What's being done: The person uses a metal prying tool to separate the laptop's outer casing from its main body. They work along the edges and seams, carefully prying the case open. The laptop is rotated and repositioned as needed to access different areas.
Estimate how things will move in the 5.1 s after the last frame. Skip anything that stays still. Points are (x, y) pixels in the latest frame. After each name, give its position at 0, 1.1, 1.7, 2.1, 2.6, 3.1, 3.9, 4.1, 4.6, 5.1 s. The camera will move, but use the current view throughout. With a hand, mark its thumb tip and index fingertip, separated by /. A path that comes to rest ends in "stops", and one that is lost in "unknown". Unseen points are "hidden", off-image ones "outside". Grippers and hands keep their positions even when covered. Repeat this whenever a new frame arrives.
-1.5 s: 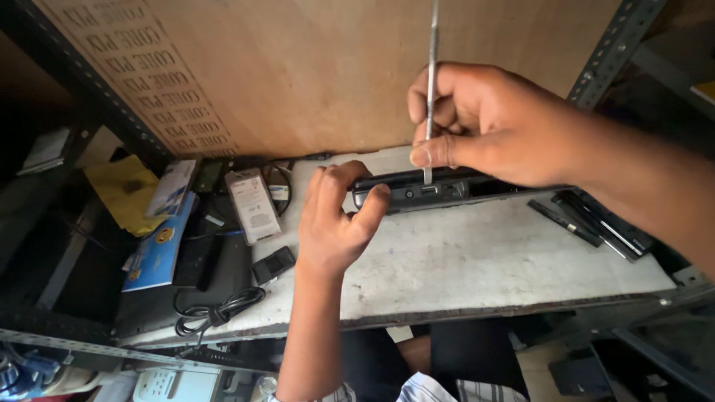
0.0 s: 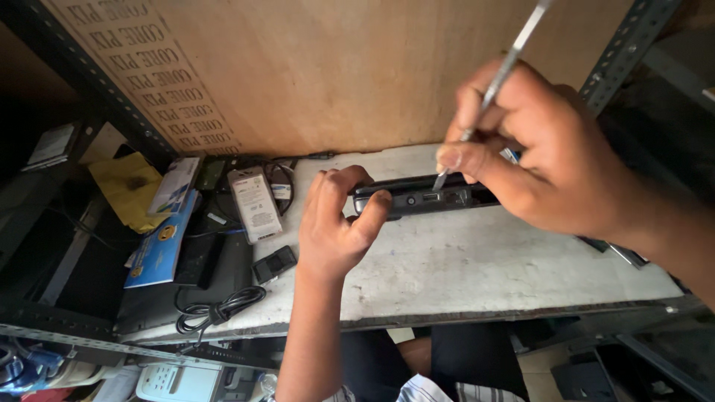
black laptop: (467, 194) (474, 193) (468, 185) (461, 182) (447, 175) (463, 172) stops
metal prying tool: (494, 89) (531, 82) (597, 70) (589, 60) outside outside outside outside outside (709, 98)
left hand: (379, 196)/(385, 196) (373, 193)/(382, 191) (358, 191)/(371, 179) (358, 191)/(383, 164) (350, 185)/(370, 148) (352, 179)/(366, 142) stops
right hand: (453, 155)/(466, 125) (486, 150)/(509, 130) (538, 136)/(567, 115) (527, 125)/(558, 107) (577, 123)/(620, 111) (641, 109)/(701, 88) (651, 95)/(697, 84) (658, 105)/(705, 93) (661, 101)/(708, 90) (653, 112)/(675, 103)

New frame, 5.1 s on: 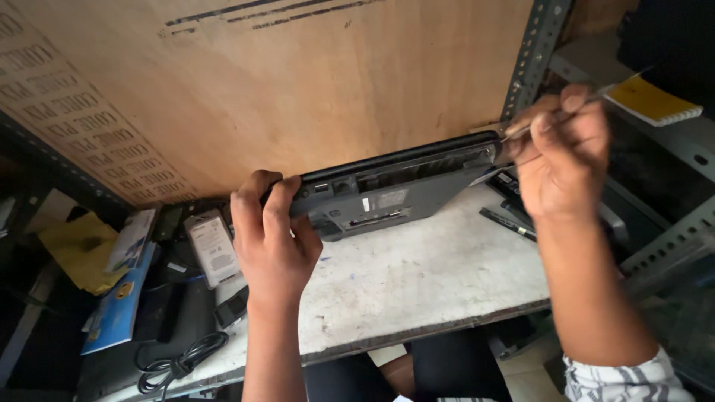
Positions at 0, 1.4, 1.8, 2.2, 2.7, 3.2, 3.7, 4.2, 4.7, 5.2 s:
black laptop: (387, 190) (403, 215) (375, 219) (386, 212) (377, 213) (370, 215) (384, 209) (364, 216) stops
metal prying tool: (581, 104) (300, 219) (303, 209) (315, 192) (318, 183) (309, 205) (332, 198) (365, 173) (361, 176) (345, 164)
left hand: (289, 215)/(289, 178) (302, 279)/(274, 254) (257, 275)/(268, 247) (266, 262)/(276, 248) (267, 276)/(265, 247) (280, 263)/(260, 245) (281, 270)/(264, 254) stops
right hand: (541, 120)/(558, 111) (275, 257)/(286, 242) (271, 246)/(284, 230) (281, 230)/(297, 216) (287, 220)/(301, 206) (272, 233)/(284, 226) (296, 230)/(308, 217) (325, 200)/(338, 195) (329, 214)/(343, 196) (323, 211)/(336, 195)

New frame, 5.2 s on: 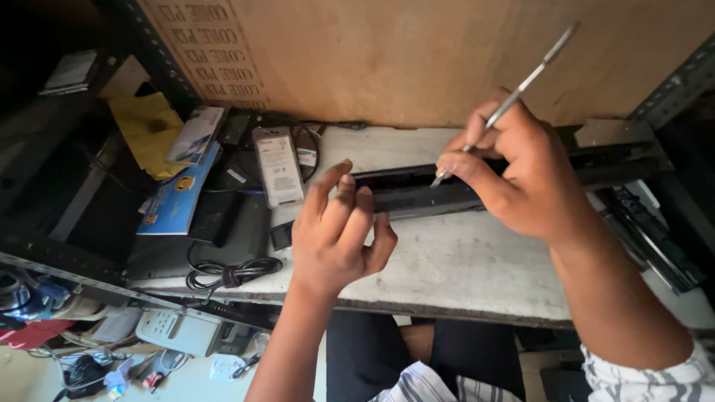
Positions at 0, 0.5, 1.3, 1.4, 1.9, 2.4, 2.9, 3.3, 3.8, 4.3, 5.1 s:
black laptop: (497, 176) (494, 178) (492, 186) (493, 185) (490, 186) (489, 185) (488, 188) (491, 188) (481, 190) (483, 187) (487, 185)
metal prying tool: (505, 106) (505, 115) (574, 108) (585, 108) (561, 107) (557, 106) (557, 118) (507, 95) (590, 194) (609, 187) (622, 166)
right hand: (449, 158)/(476, 143) (450, 159)/(479, 146) (506, 148)/(536, 135) (517, 147)/(546, 132) (494, 152)/(523, 136) (492, 151)/(520, 138) (490, 157)/(520, 146) (473, 154)/(489, 135) (511, 182)/(537, 186) (520, 182)/(551, 180) (534, 171)/(564, 168)

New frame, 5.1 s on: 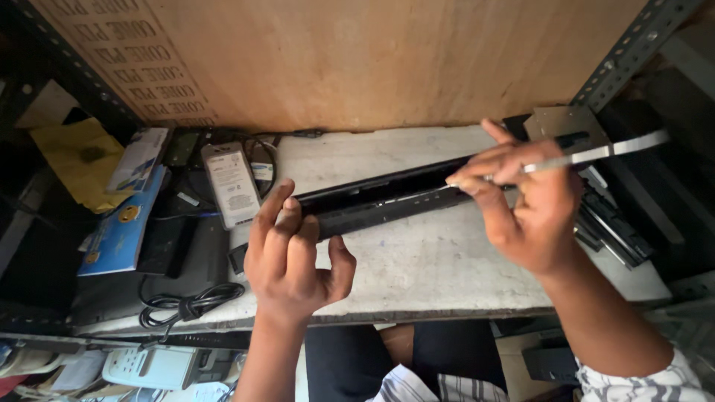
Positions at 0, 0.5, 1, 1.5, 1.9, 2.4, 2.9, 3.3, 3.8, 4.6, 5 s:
metal prying tool: (556, 162) (570, 168) (615, 151) (627, 146) (639, 120) (660, 131) (661, 128) (661, 150) (640, 192) (649, 187) (690, 152)
right hand: (477, 174)/(504, 169) (484, 175)/(519, 171) (527, 158)/(564, 158) (543, 160)/(579, 156) (559, 150)/(600, 138) (567, 148)/(607, 142) (574, 147)/(616, 143) (573, 151)/(608, 150) (564, 167)/(587, 180) (575, 161)/(597, 171) (598, 153)/(626, 147)

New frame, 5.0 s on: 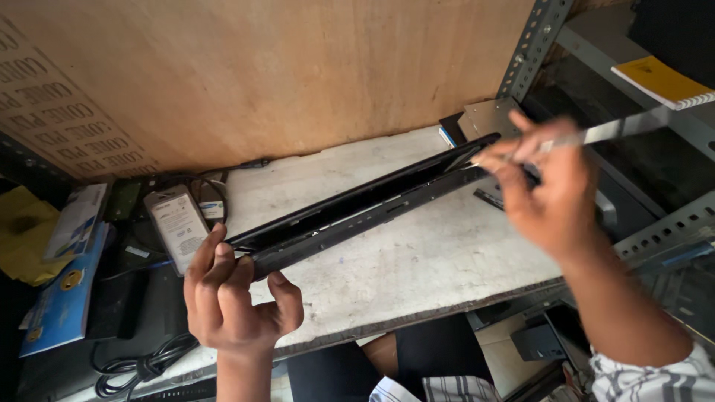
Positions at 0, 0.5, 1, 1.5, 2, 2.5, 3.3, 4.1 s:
black laptop: (362, 217) (367, 211) (366, 221) (361, 219) (357, 199) (339, 200) stops
metal prying tool: (572, 141) (553, 95) (554, 104) (558, 118) (534, 91) (501, 70) (544, 100) (509, 74)
left hand: (265, 267)/(246, 263) (266, 264)/(245, 257) (273, 265)/(247, 267) (283, 247)/(241, 248) (346, 213)/(287, 204) (446, 183)/(423, 145) (425, 186)/(426, 141) (425, 187)/(425, 143)
right hand: (503, 151)/(522, 143) (517, 126)/(534, 109) (510, 143)/(532, 125) (495, 159)/(518, 145) (476, 130)/(502, 116) (461, 116)/(479, 96) (482, 124)/(511, 118) (468, 115)/(491, 95)

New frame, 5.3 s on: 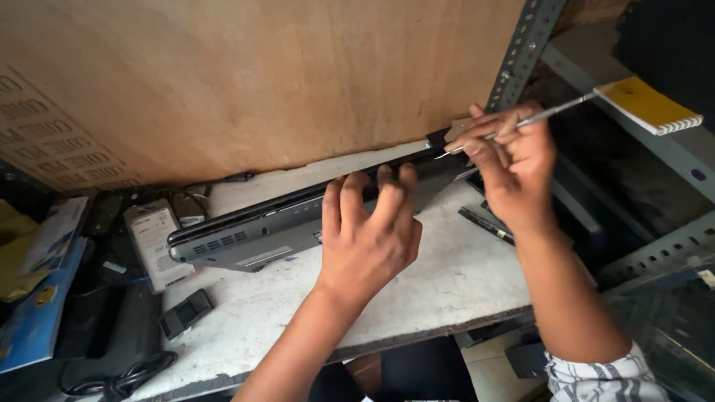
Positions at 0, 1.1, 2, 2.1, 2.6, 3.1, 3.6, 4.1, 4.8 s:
black laptop: (315, 219) (313, 223) (310, 224) (310, 223) (310, 223) (312, 229) (309, 224) (308, 230) (299, 222)
metal prying tool: (530, 121) (503, 106) (405, 113) (406, 117) (503, 193) (418, 124) (413, 121) (407, 117) (416, 113)
left hand: (402, 208)/(403, 164) (403, 211)/(406, 169) (402, 211)/(403, 164) (401, 212)/(402, 165) (405, 214)/(404, 166) (405, 217)/(406, 175) (405, 218)/(406, 187) (403, 217)/(406, 170) (393, 202)/(393, 156)
right hand: (468, 139)/(499, 138) (477, 130)/(496, 113) (429, 146)/(422, 128) (429, 147)/(427, 133) (460, 162)/(473, 169) (447, 162)/(435, 143) (439, 180)/(414, 140) (445, 155)/(429, 135) (435, 136)/(421, 119)

